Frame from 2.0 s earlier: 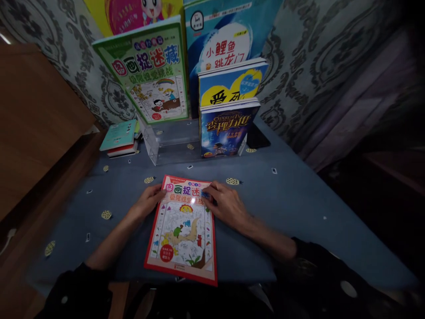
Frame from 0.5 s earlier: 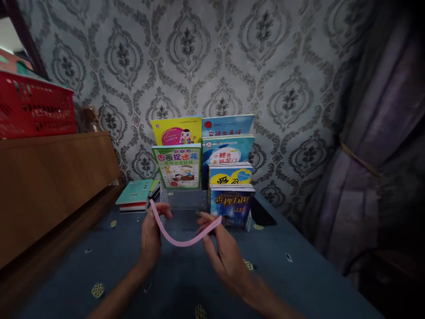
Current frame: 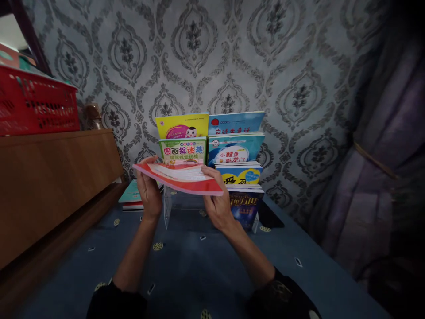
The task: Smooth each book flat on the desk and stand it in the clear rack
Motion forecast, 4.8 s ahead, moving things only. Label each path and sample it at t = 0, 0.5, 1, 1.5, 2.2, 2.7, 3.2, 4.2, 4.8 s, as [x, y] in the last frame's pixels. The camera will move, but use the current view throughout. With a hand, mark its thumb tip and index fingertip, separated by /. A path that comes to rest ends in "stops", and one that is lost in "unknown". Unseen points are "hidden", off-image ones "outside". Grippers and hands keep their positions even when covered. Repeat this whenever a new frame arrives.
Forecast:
red picture puzzle book: [181, 177] [184, 158] [185, 165] stops
Journey to the West book with teal back cover: [132, 193] [132, 193] [132, 193] [132, 193] [132, 193] [132, 193] [132, 193] [137, 194] [126, 256]
left hand: [145, 167]/[155, 159] [161, 156]/[164, 159] [163, 160]/[163, 158] [164, 163]/[167, 163] [165, 164]/[167, 163] [164, 164]/[167, 163] [156, 167]/[157, 161] [139, 207]/[142, 204] [121, 294]/[131, 291]
right hand: [203, 185]/[200, 171] [201, 162]/[199, 153] [199, 169]/[201, 155] [198, 167]/[201, 157] [196, 166]/[203, 157] [196, 167]/[203, 158] [199, 171]/[206, 159] [203, 272]/[192, 260] [200, 272]/[190, 270]

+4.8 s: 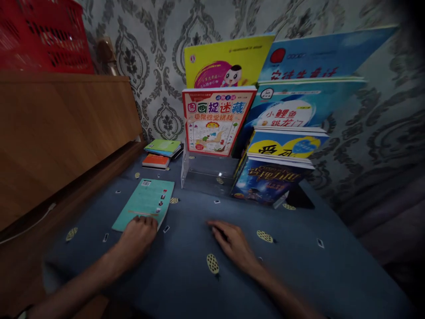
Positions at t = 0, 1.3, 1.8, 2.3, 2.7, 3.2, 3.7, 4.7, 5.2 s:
Journey to the West book with teal back cover: [147, 204] [183, 220] stops
left hand: [144, 229]/[151, 228] [193, 260]/[202, 244] [180, 199]/[180, 192] [204, 199]/[210, 195] [204, 200]/[215, 197] [205, 202]/[216, 203] [173, 191]/[181, 189] [202, 198]/[214, 196] [204, 200]/[217, 201]
right hand: [213, 229]/[203, 225] [210, 228]/[201, 221] [212, 229]/[203, 220] [212, 228]/[205, 220] [211, 227]/[205, 219] [213, 227]/[205, 220] [209, 211]/[203, 204] [220, 200]/[214, 189] [219, 202]/[212, 190]

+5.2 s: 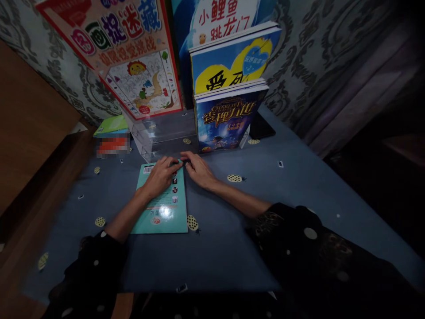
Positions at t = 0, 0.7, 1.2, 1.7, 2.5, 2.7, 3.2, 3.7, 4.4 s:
left hand: [173, 169]/[186, 164] [172, 184]/[188, 180] [170, 216]/[190, 215] [154, 200]/[171, 195] [137, 174]/[148, 170] [140, 176]/[149, 171] [140, 177]/[149, 170] [140, 177]/[149, 170] [144, 189]/[153, 179]
right hand: [187, 164]/[178, 155] [187, 165]/[178, 157] [186, 166]/[177, 159] [182, 169]/[176, 164] [136, 244]/[125, 225] [143, 250]/[132, 227] [171, 173]/[167, 164] [174, 181]/[170, 169] [179, 203]/[174, 185]

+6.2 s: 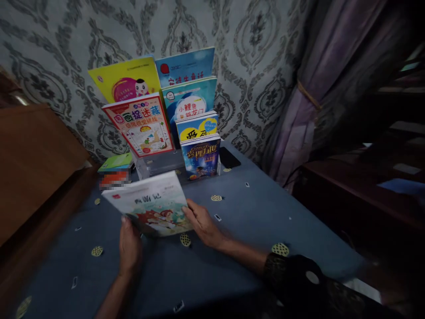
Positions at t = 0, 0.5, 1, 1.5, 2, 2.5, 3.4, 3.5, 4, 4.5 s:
Journey to the West book with teal back cover: [153, 207] [162, 219] [157, 215] stops
left hand: [129, 213]/[137, 206] [138, 210]/[151, 211] [145, 205]/[140, 204] [166, 203]/[165, 201] [150, 201]/[150, 195] [165, 196]/[168, 190] [171, 197]/[179, 190] [171, 199]/[180, 192] [170, 223]/[182, 218] [163, 259]/[181, 249]
right hand: [181, 207]/[182, 216] [175, 205]/[172, 215] [169, 205]/[172, 216] [171, 216]/[172, 215] [182, 210]/[176, 205] [182, 218]/[173, 207] [182, 216]/[174, 207] [183, 215]/[173, 206] [187, 211]/[177, 200] [180, 221]/[171, 217]

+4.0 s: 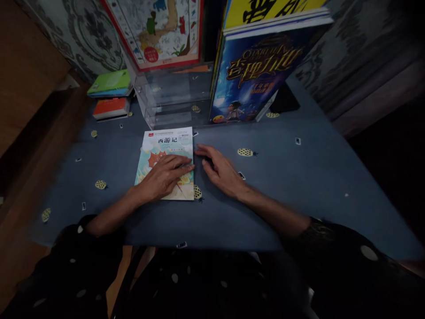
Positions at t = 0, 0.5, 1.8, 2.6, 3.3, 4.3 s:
Journey to the West book with teal back cover: [166, 163] [166, 163] [164, 170] [168, 157] [165, 151] [165, 151]
left hand: [180, 173]/[196, 169] [170, 208]/[192, 203] [144, 204]/[151, 194] [141, 158]/[142, 151] [199, 172]/[199, 150] [200, 173]/[199, 154]
right hand: [203, 162]/[193, 146] [194, 173]/[182, 167] [180, 146]/[177, 138] [195, 175]/[188, 163] [196, 140]/[190, 133] [212, 162]/[197, 157]

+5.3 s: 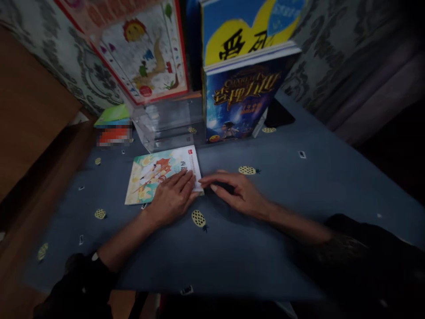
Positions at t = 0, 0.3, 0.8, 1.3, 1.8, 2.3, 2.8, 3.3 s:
Journey to the West book with teal back cover: [163, 175] [165, 176] [159, 197] [159, 206] [163, 196] [159, 196] stops
left hand: [198, 193]/[198, 179] [169, 169]/[169, 170] [138, 189]/[141, 177] [140, 211]/[140, 198] [151, 193]/[149, 185] [170, 165]/[175, 157] [182, 180]/[192, 171] [182, 236]/[193, 214]
right hand: [211, 187]/[196, 184] [206, 195]/[194, 192] [207, 197]/[193, 191] [192, 180]/[181, 174] [191, 169]/[180, 165] [195, 174]/[182, 172] [199, 169]/[187, 166] [197, 177]/[186, 173]

